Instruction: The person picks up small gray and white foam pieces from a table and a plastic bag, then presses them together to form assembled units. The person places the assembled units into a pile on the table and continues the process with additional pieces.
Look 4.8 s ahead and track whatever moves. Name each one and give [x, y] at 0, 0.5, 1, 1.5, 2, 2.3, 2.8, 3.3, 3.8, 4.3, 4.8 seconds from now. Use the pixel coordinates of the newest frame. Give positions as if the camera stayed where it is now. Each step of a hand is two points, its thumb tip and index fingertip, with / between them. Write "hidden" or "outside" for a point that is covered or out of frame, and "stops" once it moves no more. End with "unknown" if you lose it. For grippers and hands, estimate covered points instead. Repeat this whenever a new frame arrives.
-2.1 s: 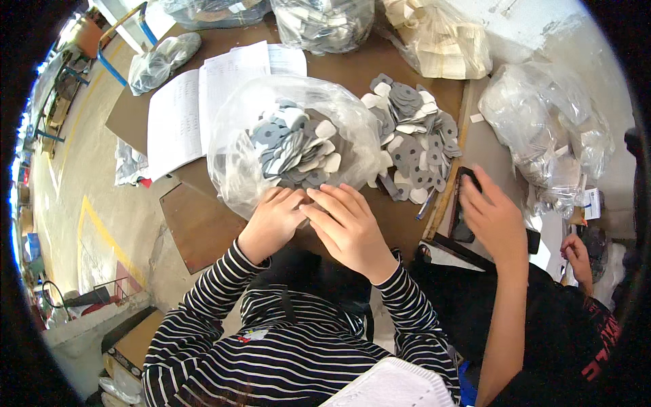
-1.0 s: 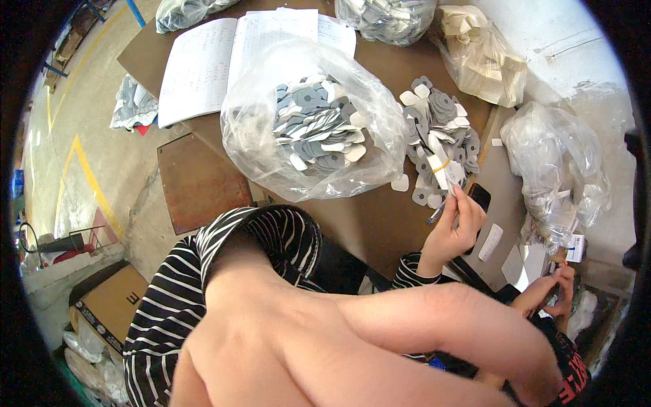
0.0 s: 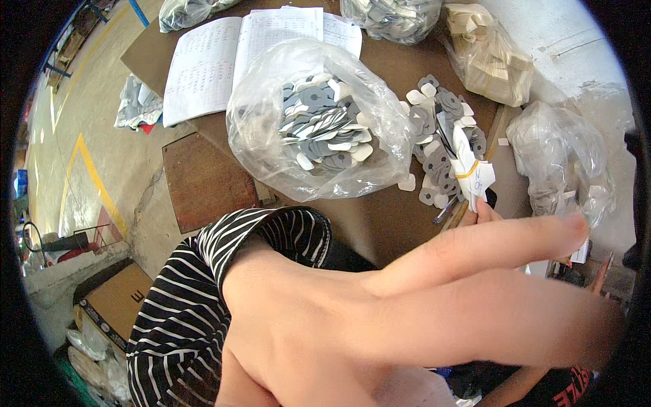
open clear plastic bag of gray and white foam pieces: [319, 121] [319, 121] [319, 121] [319, 121] [322, 114] [323, 112] [334, 116] [325, 123] [335, 128] [324, 113] [324, 113]
rubber-banded bundle of white labels and gray strips: [469, 171] [378, 181] [261, 40] [248, 56] stops
stack of gray foam pieces: hidden hidden hidden hidden hidden hidden hidden [433, 167] [424, 177] [422, 167] [428, 157]
left hand: [439, 362]/[510, 356] [352, 196]/[384, 163] [251, 56]/[248, 40] [256, 87]/[248, 60] [253, 131]/[266, 87] [279, 157]/[276, 108] [278, 173]/[280, 136] [312, 209]/[341, 198] [347, 206]/[373, 191] [342, 200]/[368, 188] [337, 171]/[360, 157]
right hand: [470, 205]/[475, 196] [402, 218]/[402, 209] [343, 182]/[336, 156] [334, 106]/[322, 68] [351, 88]/[333, 65] [344, 141]/[331, 104] [408, 156]/[404, 121] [433, 179]/[445, 143] [424, 185]/[427, 166] [421, 175]/[427, 161] [425, 168]/[436, 152]

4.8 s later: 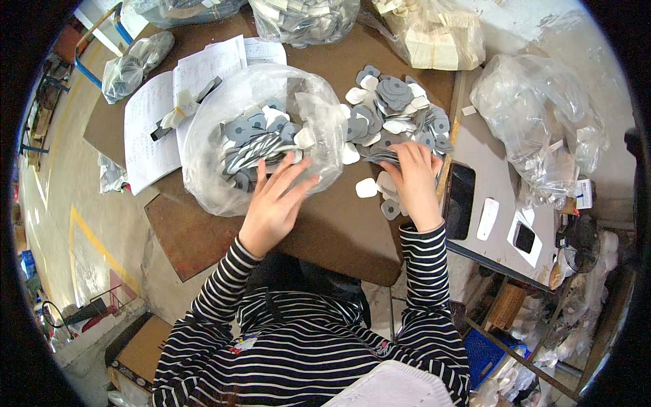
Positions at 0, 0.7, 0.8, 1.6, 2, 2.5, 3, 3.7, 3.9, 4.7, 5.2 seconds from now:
stack of gray foam pieces: [384, 154] [336, 223] [337, 223] [296, 213] [233, 192] [224, 183] [224, 183] [222, 184] [223, 185] [230, 186] [220, 182]
left hand: [294, 196]/[311, 177] [327, 198]/[348, 202] [328, 199]/[347, 202] [295, 207]/[306, 171] [246, 187]/[249, 170] [234, 180]/[237, 159] [235, 177]/[237, 161] [217, 176]/[233, 156] [223, 178]/[234, 157] [238, 187]/[236, 167] [216, 180]/[225, 157]
right hand: [386, 165]/[393, 146] [324, 239]/[337, 196] [320, 240]/[337, 196] [304, 205]/[297, 184] [256, 200]/[255, 176] [261, 152]/[268, 146] [261, 168]/[261, 157] [271, 150]/[266, 139] [275, 154]/[267, 142] [263, 172]/[260, 165] [279, 155]/[272, 128]

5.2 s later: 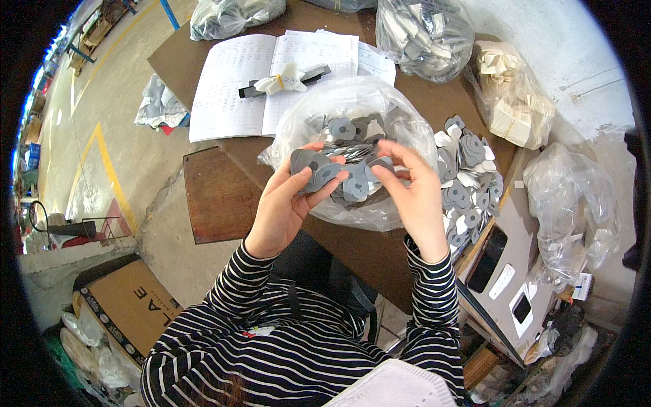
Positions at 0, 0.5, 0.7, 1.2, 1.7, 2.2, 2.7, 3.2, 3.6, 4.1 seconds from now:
stack of gray foam pieces: [314, 170] [322, 180] [325, 183] [330, 188] [335, 190] [324, 185] [329, 187] [333, 193] [323, 184] [326, 181]
left hand: [311, 167]/[323, 148] [331, 178]/[331, 165] [331, 177]/[336, 165] [336, 183]/[344, 172] [341, 192]/[352, 178] [332, 187]/[337, 173] [337, 188]/[342, 176] [343, 199]/[347, 183] [334, 188]/[341, 172] [322, 179]/[340, 167]
right hand: [377, 168]/[380, 142] [351, 185]/[355, 175] [357, 183]/[364, 174] [355, 188]/[353, 174] [352, 187]/[351, 173] [368, 169]/[381, 142] [375, 174]/[371, 164] [353, 186]/[356, 176] [375, 169]/[380, 157] [371, 181]/[373, 182]

